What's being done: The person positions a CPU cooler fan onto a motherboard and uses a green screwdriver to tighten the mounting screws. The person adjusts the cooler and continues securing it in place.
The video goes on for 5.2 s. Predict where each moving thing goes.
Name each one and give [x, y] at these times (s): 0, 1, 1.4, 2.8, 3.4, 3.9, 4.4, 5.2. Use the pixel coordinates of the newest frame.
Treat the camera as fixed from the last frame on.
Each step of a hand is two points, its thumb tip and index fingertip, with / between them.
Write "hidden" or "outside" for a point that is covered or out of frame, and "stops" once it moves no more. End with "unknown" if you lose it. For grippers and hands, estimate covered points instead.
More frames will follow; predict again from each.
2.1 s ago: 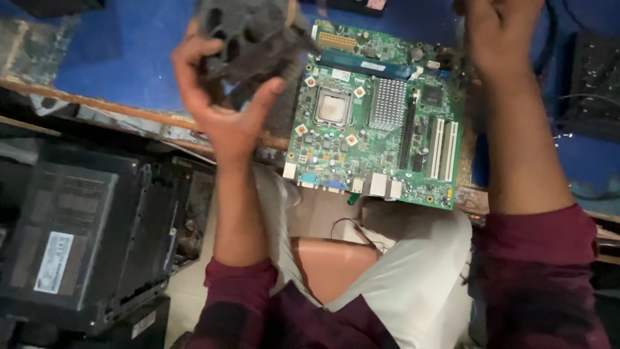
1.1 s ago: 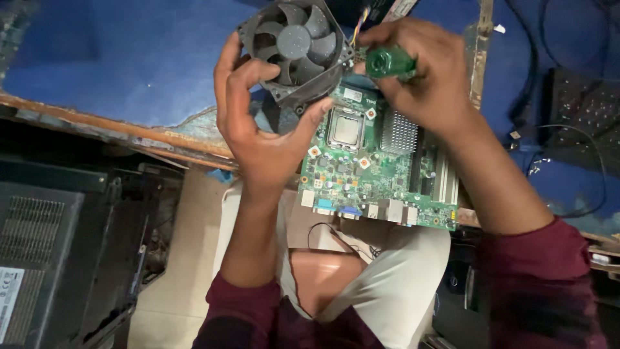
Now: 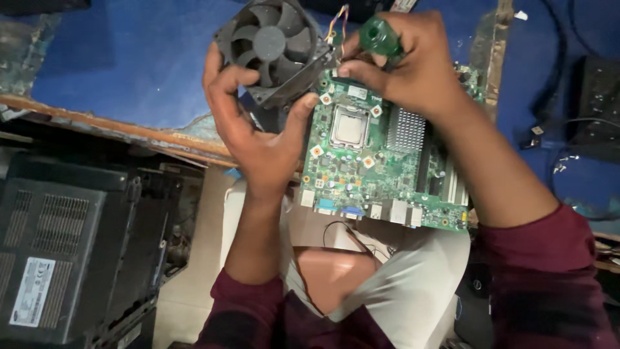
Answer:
black CPU cooler fan: [270, 52] [260, 53] [263, 53] [270, 56] [270, 58] [276, 59] [278, 62] [281, 63]
green-handled screwdriver: [381, 39] [359, 79] [358, 97] [353, 105] [347, 106] [367, 82] [350, 89] [358, 92]
right hand: [342, 63]/[356, 55] [369, 87]/[352, 80] [351, 89]/[365, 88] [356, 96]/[357, 91] [362, 96]/[360, 89] [362, 88]/[364, 83] [367, 96]/[371, 93] [366, 92]/[368, 88]

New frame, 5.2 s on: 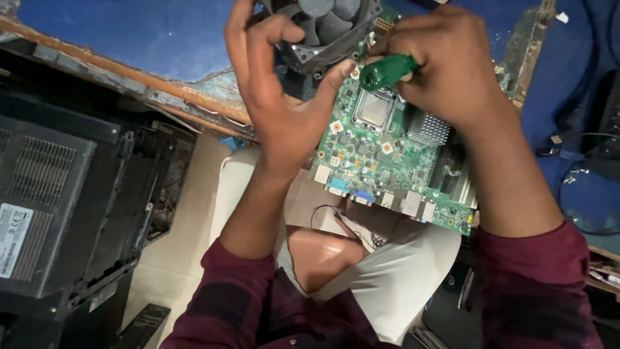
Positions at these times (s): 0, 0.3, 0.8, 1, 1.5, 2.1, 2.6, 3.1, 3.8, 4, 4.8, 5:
black CPU cooler fan: [318, 23] [307, 23] [346, 35] [355, 39] [372, 51] [373, 53] [382, 56] [390, 71] [388, 76] [392, 76] [416, 86] [407, 89]
green-handled screwdriver: [387, 72] [424, 50] [452, 21] [449, 22] [423, 63] [425, 45] [431, 46] [421, 49] [423, 96] [435, 110] [481, 115] [458, 116]
left hand: [347, 61]/[297, 39] [344, 57]/[290, 36] [375, 86]/[324, 42] [379, 92]/[326, 40] [387, 130]/[334, 46] [383, 143]/[340, 37] [389, 126]/[346, 52] [386, 115]/[345, 60] [360, 102]/[335, 59] [294, 79]/[292, 59] [309, 75]/[309, 65] [311, 74]/[311, 63]
right hand: [395, 72]/[400, 68] [397, 61]/[422, 59] [419, 36]/[433, 20] [425, 37]/[423, 7] [384, 73]/[410, 7] [418, 29]/[412, 5] [390, 56]/[423, 15] [397, 68]/[426, 23] [401, 135]/[403, 54] [409, 142]/[406, 54] [423, 136]/[436, 49] [409, 134]/[429, 50]

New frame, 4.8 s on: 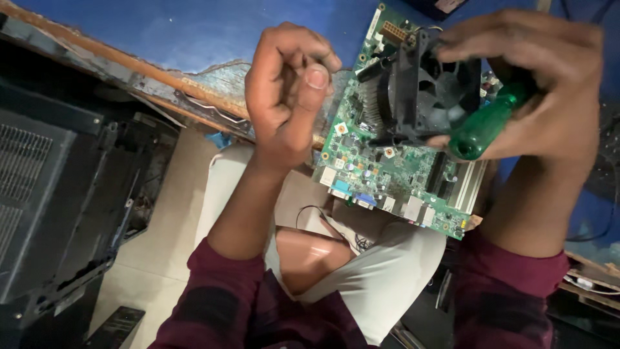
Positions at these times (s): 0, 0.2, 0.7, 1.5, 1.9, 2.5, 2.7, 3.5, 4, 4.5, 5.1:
black CPU cooler fan: [424, 89] [414, 91] [412, 90] [400, 89] [400, 92] [398, 89] [399, 90] [401, 89] [409, 90] [406, 89] [405, 93]
green-handled screwdriver: [487, 121] [464, 121] [451, 111] [427, 111] [431, 118] [431, 116] [428, 117] [424, 112] [420, 112] stops
left hand: [318, 71]/[317, 61] [320, 70]/[320, 59] [329, 68]/[328, 59] [340, 65]/[334, 58] [340, 68]/[336, 56] [342, 70]/[336, 59] [341, 67]/[337, 58] [370, 98]/[358, 62] [375, 103]/[369, 65] [372, 97]/[368, 63] [371, 98]/[366, 65]
right hand: [427, 140]/[447, 53] [414, 137]/[440, 53] [407, 134]/[442, 45] [393, 129]/[449, 66] [395, 139]/[452, 69] [398, 141]/[457, 70] [390, 141]/[451, 71] [384, 150]/[438, 78] [391, 137]/[452, 74] [390, 140]/[446, 78] [390, 141]/[441, 79]

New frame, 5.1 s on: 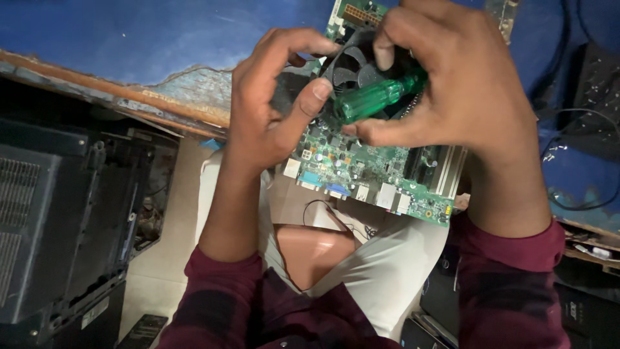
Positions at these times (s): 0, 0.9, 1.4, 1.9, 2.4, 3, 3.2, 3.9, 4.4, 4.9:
black CPU cooler fan: [362, 76] [366, 74] [363, 75] [366, 79] [364, 70] [366, 75] [349, 66] [373, 62] [367, 70] [362, 74]
green-handled screwdriver: [380, 96] [384, 91] [383, 95] [384, 78] [394, 90] [423, 89] [442, 81] [423, 92] [397, 94] [390, 98]
left hand: [326, 85]/[320, 51] [332, 84]/[324, 57] [332, 87]/[323, 57] [332, 88]/[324, 56] [323, 82]/[321, 48] [359, 146]/[322, 20] [359, 133]/[296, 34] [348, 116]/[309, 34] [280, 77]/[291, 32] [275, 79]/[292, 36]
right hand: [357, 127]/[397, 58] [361, 126]/[405, 60] [363, 127]/[406, 59] [362, 135]/[403, 65] [374, 120]/[425, 60] [374, 107]/[420, 35] [378, 94]/[431, 15] [378, 115]/[428, 33] [381, 118]/[412, 50] [374, 118]/[409, 58]

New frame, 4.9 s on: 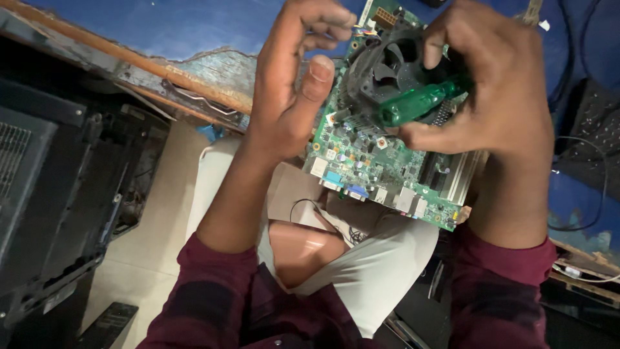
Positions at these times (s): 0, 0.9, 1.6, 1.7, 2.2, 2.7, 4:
right hand: [401, 119]/[444, 63] [397, 126]/[441, 62] [397, 126]/[424, 40] [398, 124]/[424, 36] [391, 128]/[424, 38] [394, 126]/[427, 39] [398, 131]/[425, 37]

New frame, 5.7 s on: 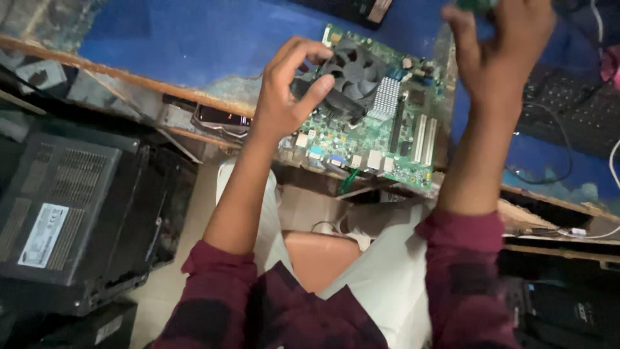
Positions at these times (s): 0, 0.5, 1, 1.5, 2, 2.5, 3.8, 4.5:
black CPU cooler fan: [351, 78] [357, 82] [355, 88] stops
green-handled screwdriver: [475, 5] [508, 74] [424, 76] [423, 77] [426, 80] [422, 90] [423, 106] [440, 98]
right hand: [457, 29]/[480, 13] [486, 72]/[600, 38] [402, 81]/[454, 45] [404, 83]/[453, 39] [404, 79]/[446, 37] [419, 85]/[444, 55] [436, 91]/[444, 55] [414, 91]/[450, 58]

